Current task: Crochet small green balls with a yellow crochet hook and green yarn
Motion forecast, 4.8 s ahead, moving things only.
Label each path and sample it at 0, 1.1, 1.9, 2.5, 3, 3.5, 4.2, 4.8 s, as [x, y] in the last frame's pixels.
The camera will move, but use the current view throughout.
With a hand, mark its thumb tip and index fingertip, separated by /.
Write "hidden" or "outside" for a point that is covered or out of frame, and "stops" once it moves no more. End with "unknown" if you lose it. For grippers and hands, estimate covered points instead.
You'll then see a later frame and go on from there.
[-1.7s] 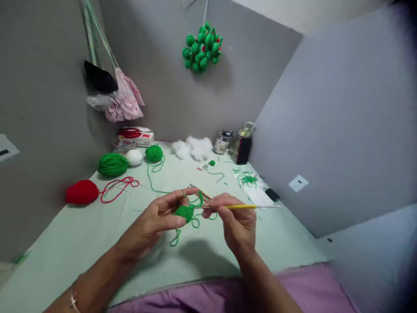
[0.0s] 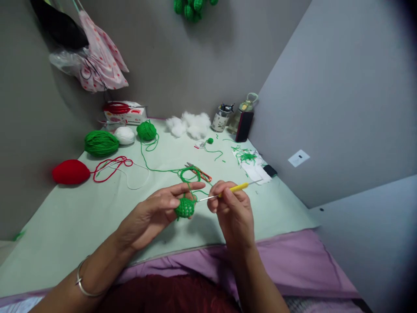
yellow crochet hook: [233, 190] [231, 187] [213, 247] [240, 207] [208, 244] [236, 206] [216, 170] [195, 164]
green crocheted ball in progress: [185, 208] [190, 209] [192, 203] [188, 210] [192, 207] [186, 211] [189, 175] [182, 175]
left hand: [182, 200]/[202, 184] [201, 215]/[204, 177] [197, 202]/[196, 178] [196, 216]/[199, 180] [200, 211]/[200, 184] [187, 207]/[199, 188] [199, 179]/[202, 150] [180, 169]/[180, 152]
right hand: [224, 187]/[217, 195] [219, 192]/[208, 197] [200, 214]/[190, 209] [220, 206]/[213, 205] [196, 215]/[187, 213] [218, 202]/[210, 202] [201, 169]/[195, 170] [180, 166]/[178, 165]

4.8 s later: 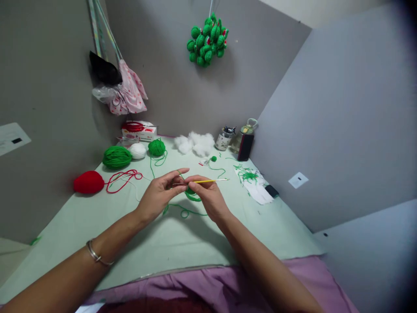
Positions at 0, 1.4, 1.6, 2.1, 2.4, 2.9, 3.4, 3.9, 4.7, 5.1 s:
yellow crochet hook: [202, 182] [196, 184] [195, 186] [194, 188] [206, 194] [221, 202] [225, 209] [230, 208] [215, 218] [224, 228]
green crocheted ball in progress: [190, 190] [183, 189] [183, 190] [189, 201] [196, 211] [208, 218] [223, 234] [220, 232] [187, 222] [191, 222]
loose green yarn strand: [192, 197] [184, 210] [185, 211] [185, 210] [187, 200] [197, 194] [194, 192] [197, 198] [190, 193] [194, 194]
left hand: [189, 185]/[189, 170] [188, 192]/[187, 180] [185, 194]/[187, 182] [188, 197]/[191, 190] [197, 210]/[206, 186] [202, 218]/[204, 203] [143, 159]/[139, 162] [88, 142]/[145, 158] [186, 226]/[191, 203] [189, 227]/[176, 185]
right hand: [189, 183]/[187, 181] [188, 179]/[189, 187] [185, 182]/[188, 189] [186, 184]/[185, 190] [198, 194]/[192, 201] [210, 198]/[203, 209] [213, 208]/[210, 226] [220, 201]/[212, 212] [197, 205]/[188, 205] [206, 215]/[199, 213]

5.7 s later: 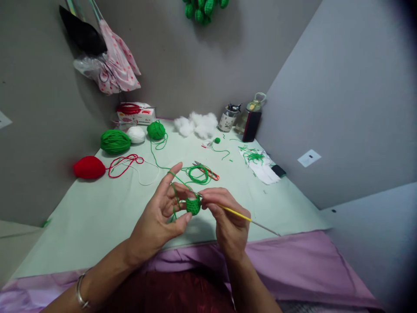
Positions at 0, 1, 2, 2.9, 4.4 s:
yellow crochet hook: [233, 212] [231, 213] [231, 200] [212, 238] [234, 197]
green crocheted ball in progress: [193, 206] [184, 209] [186, 208] [196, 210] [190, 212]
left hand: [194, 211]/[179, 164] [184, 214]/[184, 171] [185, 207]/[190, 175] [198, 205]/[195, 179] [192, 218]/[196, 185]
right hand: [208, 202]/[203, 198] [204, 212]/[192, 212] [218, 197]/[208, 201] [200, 212]/[192, 205] [216, 201]/[206, 203]

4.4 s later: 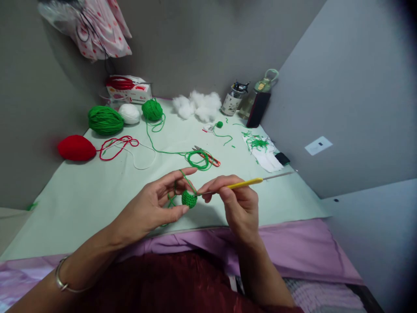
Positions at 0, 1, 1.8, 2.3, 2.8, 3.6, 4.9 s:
yellow crochet hook: [241, 184] hidden [238, 191] [227, 226] [234, 212] [234, 204] [214, 248]
green crocheted ball in progress: [189, 199] [194, 199] [183, 207] [192, 204] [195, 200] [193, 204] [188, 195]
left hand: [191, 206]/[197, 170] [196, 202]/[201, 176] [186, 216]/[201, 183] [194, 202]/[203, 181] [193, 197]/[202, 176] [198, 214]/[203, 179] [194, 199]/[190, 172]

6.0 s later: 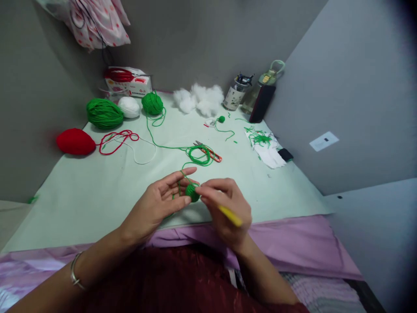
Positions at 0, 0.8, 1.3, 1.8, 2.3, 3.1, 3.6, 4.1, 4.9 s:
yellow crochet hook: [228, 214] [244, 188] [237, 191] [238, 181] [237, 193] [235, 213] [234, 195] [235, 178] [209, 231]
left hand: [196, 198]/[196, 170] [191, 199]/[199, 174] [198, 204]/[199, 170] [194, 205]/[198, 173] [195, 195]/[199, 172] [194, 191]/[199, 174] [199, 199]/[201, 173] [201, 202]/[202, 173] [192, 186]/[193, 167]
right hand: [203, 198]/[195, 190] [226, 188]/[218, 189] [215, 190]/[207, 188] [220, 185]/[210, 188] unknown

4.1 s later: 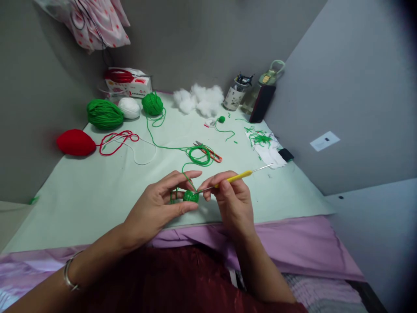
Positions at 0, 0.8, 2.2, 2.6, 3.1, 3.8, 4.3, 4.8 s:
yellow crochet hook: [235, 178] [209, 232] [241, 186] [239, 189] [236, 181] [214, 229] [244, 199] [246, 189]
green crocheted ball in progress: [191, 197] [192, 190] [191, 198] [198, 202] [192, 199] [192, 191] [189, 196] [187, 201]
left hand: [201, 202]/[202, 174] [192, 186]/[193, 167] [192, 192]/[200, 175] [199, 197]/[205, 172] [204, 204]/[200, 166] [202, 192]/[196, 165] [199, 199]/[201, 170] [191, 185]/[207, 178]
right hand: [221, 180]/[211, 185] [200, 204]/[186, 202] [229, 184]/[223, 187] [217, 189]/[211, 188] [221, 183]/[211, 186] [202, 204]/[189, 200] [222, 194]/[215, 192] [230, 188]/[221, 191]

